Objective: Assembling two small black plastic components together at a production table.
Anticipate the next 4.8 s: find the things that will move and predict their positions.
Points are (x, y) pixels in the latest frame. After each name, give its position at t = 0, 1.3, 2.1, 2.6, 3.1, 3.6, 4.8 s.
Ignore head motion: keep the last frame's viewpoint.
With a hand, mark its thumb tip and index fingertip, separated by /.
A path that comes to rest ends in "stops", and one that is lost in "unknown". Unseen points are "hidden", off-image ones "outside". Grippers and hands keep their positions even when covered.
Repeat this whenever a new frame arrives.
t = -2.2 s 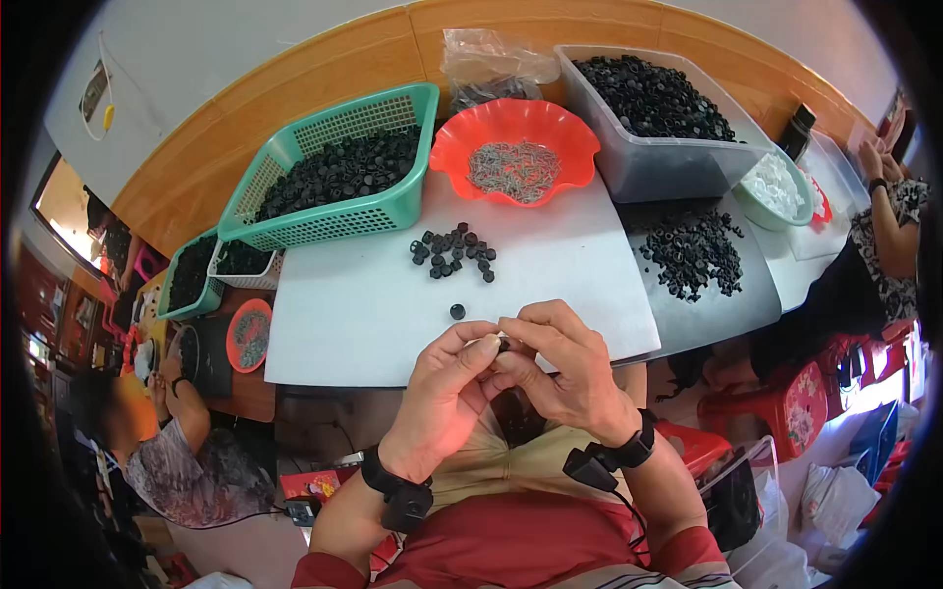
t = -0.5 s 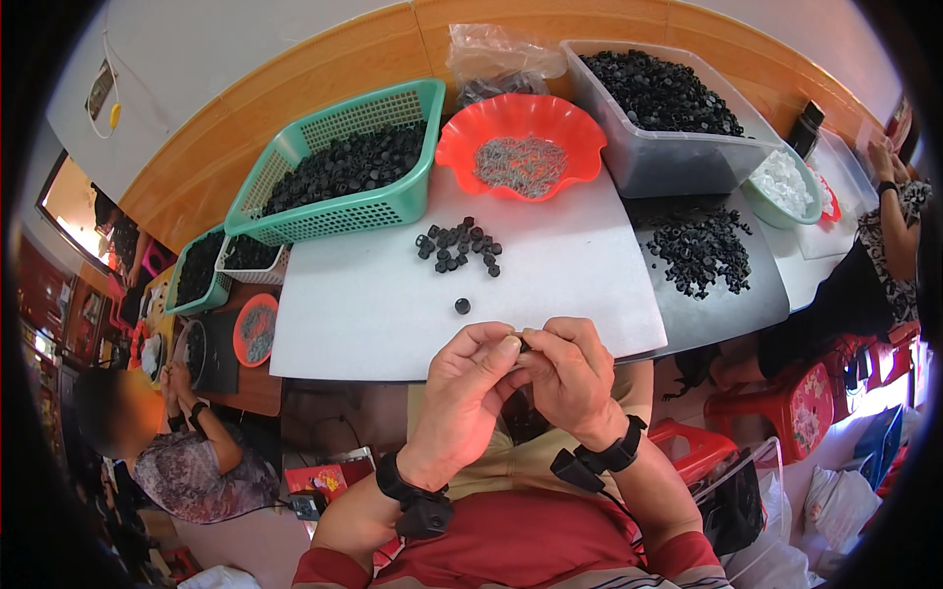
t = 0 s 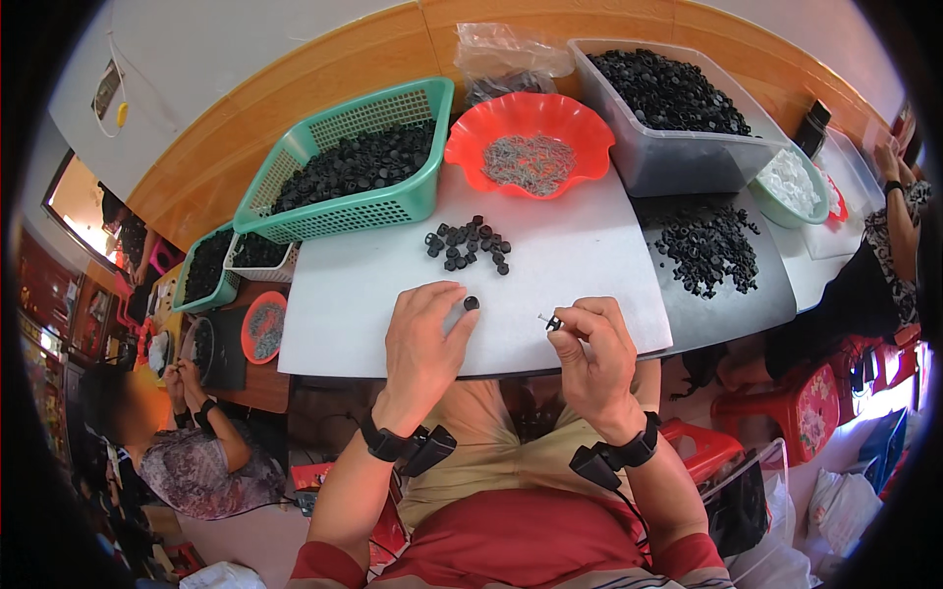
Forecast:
small black plastic insert with wire spring: (554, 322) (538, 310) (522, 319) (520, 322) (521, 324) (522, 327) (532, 338)
round black plastic cap: (471, 303) (528, 334) (502, 316) (507, 320) (512, 323) (516, 326) (528, 336)
left hand: (467, 316)/(459, 292) (515, 341)/(524, 322) (479, 315)/(499, 300) (486, 317)/(505, 302) (496, 320)/(512, 305) (499, 327)/(513, 311) (516, 340)/(527, 324)
right hand: (547, 332)/(560, 311) (534, 320)/(544, 299) (522, 331)/(531, 309) (520, 336)/(527, 313) (525, 338)/(529, 315) (527, 340)/(531, 315) (554, 343)/(542, 326)

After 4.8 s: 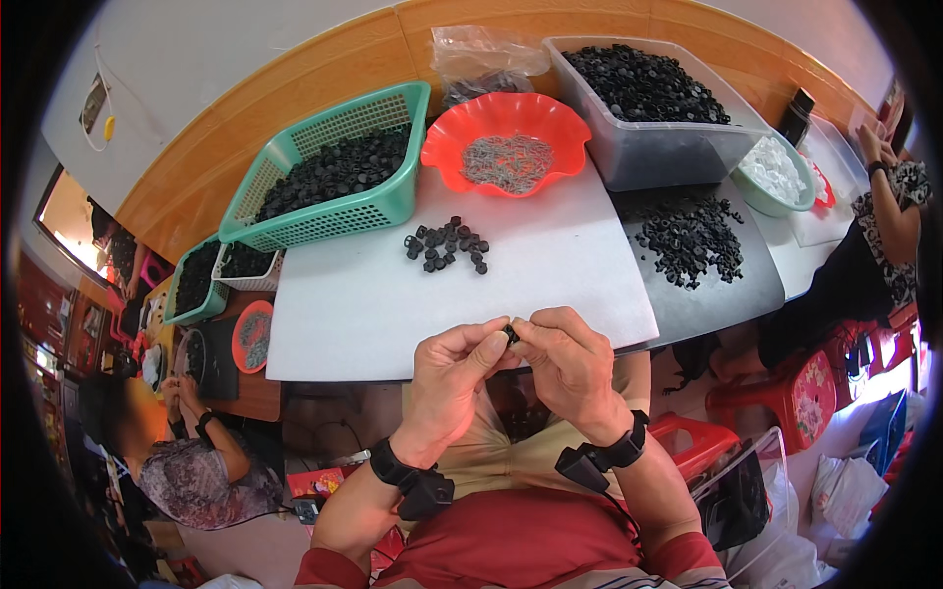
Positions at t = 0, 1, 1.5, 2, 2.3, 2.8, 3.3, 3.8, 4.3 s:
round black plastic cap: (508, 334) (521, 354) (515, 349) (518, 371) (520, 387) (524, 420) (368, 244) hidden hidden
left hand: (496, 338)/(508, 323) (506, 349)/(504, 328) (502, 349)/(502, 330) outside outside (528, 438)/(526, 396) (369, 257)/(362, 233) (359, 261)/(350, 238) (421, 281)/(416, 254)
right hand: (535, 341)/(521, 323) (518, 368)/(507, 337) (514, 375)/(510, 341) (544, 314)/(536, 300) (544, 307)/(537, 293) (548, 308)/(543, 296) stops

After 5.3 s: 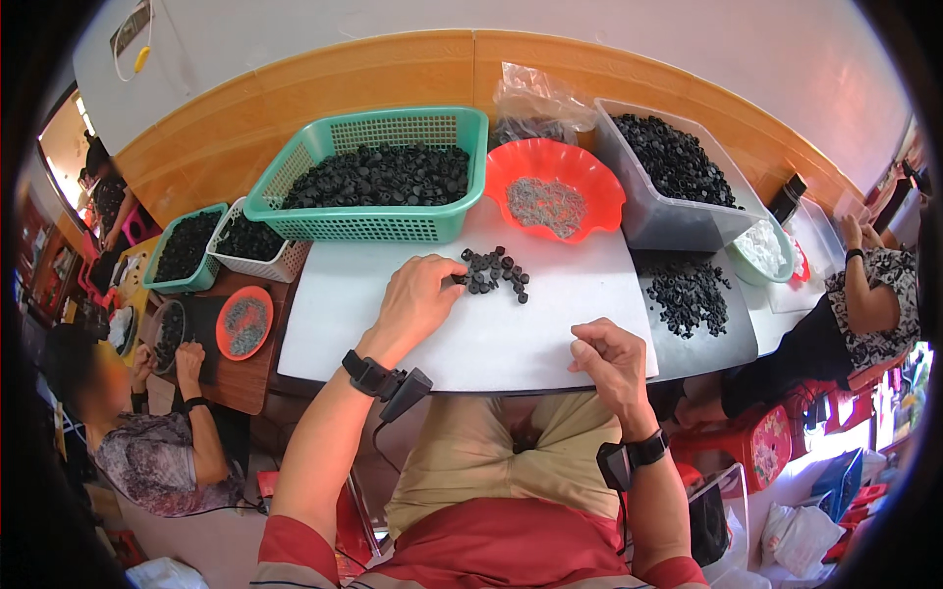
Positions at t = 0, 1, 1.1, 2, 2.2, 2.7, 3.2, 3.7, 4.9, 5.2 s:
small black plastic insert: hidden (465, 290) (466, 290) (483, 307) (482, 306) (473, 288) (501, 314) (517, 343) (523, 360) (531, 363)
tiny metal wire spring: hidden hidden hidden hidden hidden (558, 185) (515, 309) (524, 340) (532, 360) (539, 363)
left hand: (457, 289)/(458, 274) (465, 302)/(461, 288) (465, 301)/(460, 288) (480, 321)/(488, 306) (481, 319)/(488, 303) (474, 300)/(478, 282) (505, 326)/(506, 310) (521, 350)/(521, 342) (511, 358)/(523, 348) (521, 365)/(529, 354)
right hand: (573, 346)/(569, 334) (592, 268)/(593, 258) (593, 250)/(595, 239) (554, 223)/(551, 219) (551, 214)/(547, 211) (562, 192)/(564, 188) (520, 305)/(523, 293) (528, 337)/(522, 337) (539, 364)/(540, 356) (545, 367)/(549, 358)

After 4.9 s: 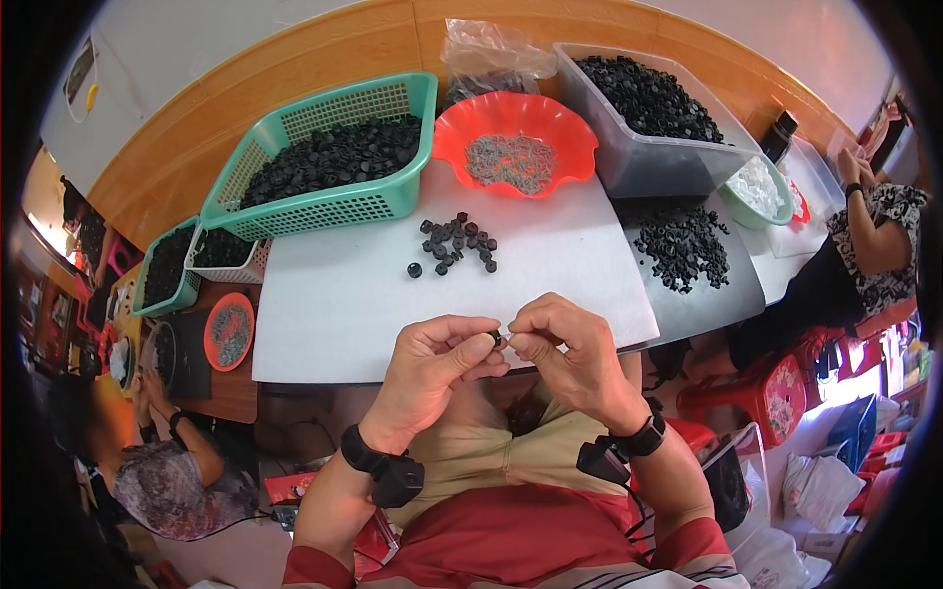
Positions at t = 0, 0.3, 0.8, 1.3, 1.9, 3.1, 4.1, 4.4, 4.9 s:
round black plastic cap: (414, 269) (414, 269) (414, 269) (414, 269) (414, 269) (414, 269) (414, 268) (421, 280) (430, 285)
small black plastic insert: (495, 337) (505, 340) (514, 344) (522, 345) (527, 342) (534, 334) (557, 325) stops
tiny metal wire spring: (505, 337) (514, 339) (521, 346) (531, 348) (536, 342) hidden (547, 320) stops
left hand: (481, 337)/(494, 324) (492, 344)/(502, 329) (503, 350)/(513, 333) (506, 348)/(514, 338) (513, 340)/(519, 332) (517, 337)/(522, 318) (414, 280)/(404, 266) (419, 291)/(415, 277) (424, 298)/(426, 284)
right hand: (513, 340)/(513, 332) (521, 343)/(525, 332) (527, 350)/(533, 339) (527, 355)/(527, 334) (527, 354)/(533, 323) (534, 344)/(542, 327) (551, 335)/(562, 314) stops

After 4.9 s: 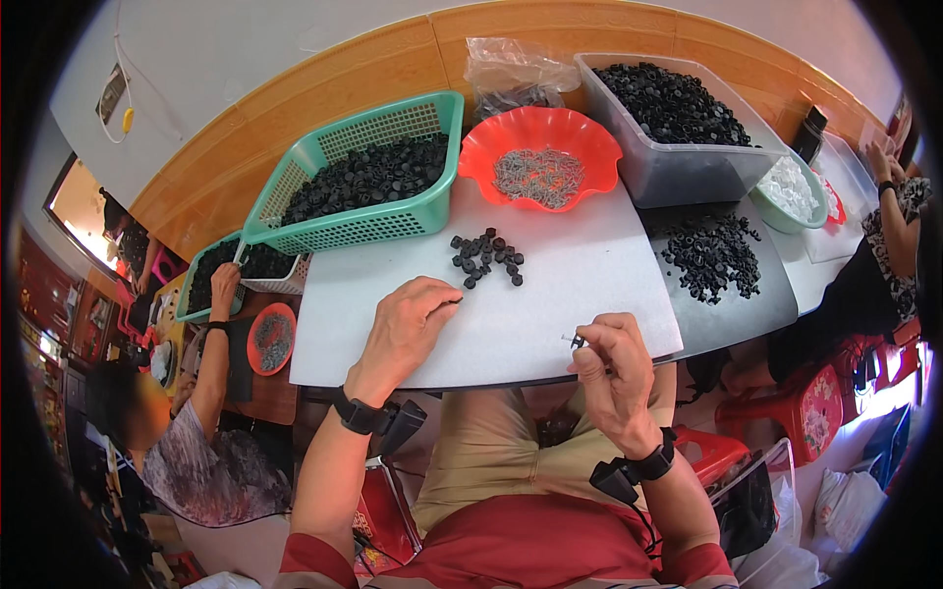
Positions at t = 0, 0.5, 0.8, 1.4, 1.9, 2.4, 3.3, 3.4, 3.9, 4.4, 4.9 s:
round black plastic cap: (459, 298) (467, 304) (473, 307) (487, 320) (500, 327) (507, 333) (522, 338) (523, 338) (530, 345) (536, 350) (536, 357)
small black plastic insert: (578, 342) (575, 345) (569, 345) (525, 333) (513, 330) (516, 336) (528, 342) (528, 343) (535, 349) (540, 353) hidden
tiny metal wire spring: (567, 339) (563, 342) (557, 342) (514, 334) hidden hidden hidden hidden hidden hidden hidden
left hand: (453, 310)/(456, 297) (458, 315)/(459, 300) (470, 318)/(471, 305) (468, 320)/(479, 305) (477, 327)/(491, 310) (491, 333)/(501, 318) (507, 342)/(518, 330) (509, 344)/(520, 330) (520, 354)/(529, 337) (527, 359)/(536, 343) (523, 360)/(521, 340)
right hand: (573, 353)/(580, 331) (571, 356)/(577, 335) (564, 356)/(571, 332) (524, 345)/(531, 321) (512, 343)/(517, 320) (512, 349)/(519, 327) (530, 352)/(533, 332) (531, 352)/(535, 332) (538, 355)/(541, 337) (539, 356)/(549, 346) (535, 370)/(532, 341)

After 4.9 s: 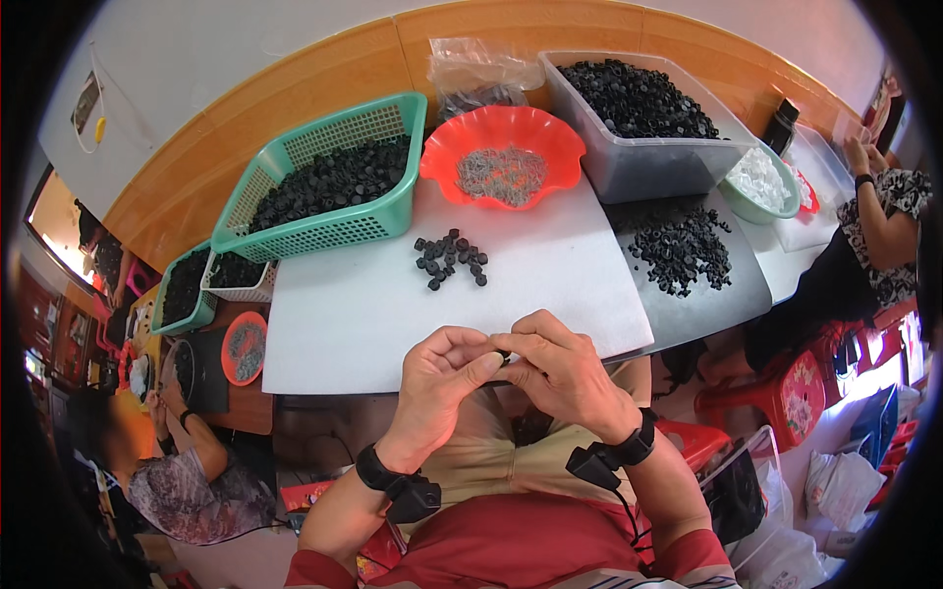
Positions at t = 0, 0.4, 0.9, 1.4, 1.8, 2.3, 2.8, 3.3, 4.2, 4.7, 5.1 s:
round black plastic cap: (502, 356) (495, 348) (487, 337) (472, 334) (428, 306) hidden hidden hidden hidden hidden hidden
left hand: (490, 360)/(488, 339) (499, 364)/(494, 343) (479, 341)/(486, 325) (478, 347)/(474, 326) (436, 318)/(427, 295) (288, 217)/(277, 200) (406, 293)/(398, 272) (443, 297)/(437, 274) (446, 302)/(446, 286) stops
right hand: (503, 369)/(497, 340) (505, 373)/(501, 353) (512, 349)/(509, 317) (517, 333)/(515, 316) (522, 323)/(519, 312) (527, 325)/(525, 314) (528, 319)/(526, 311) (527, 320)/(524, 313) (522, 324)/(521, 316) (520, 297)/(522, 291) (500, 186)/(496, 175)

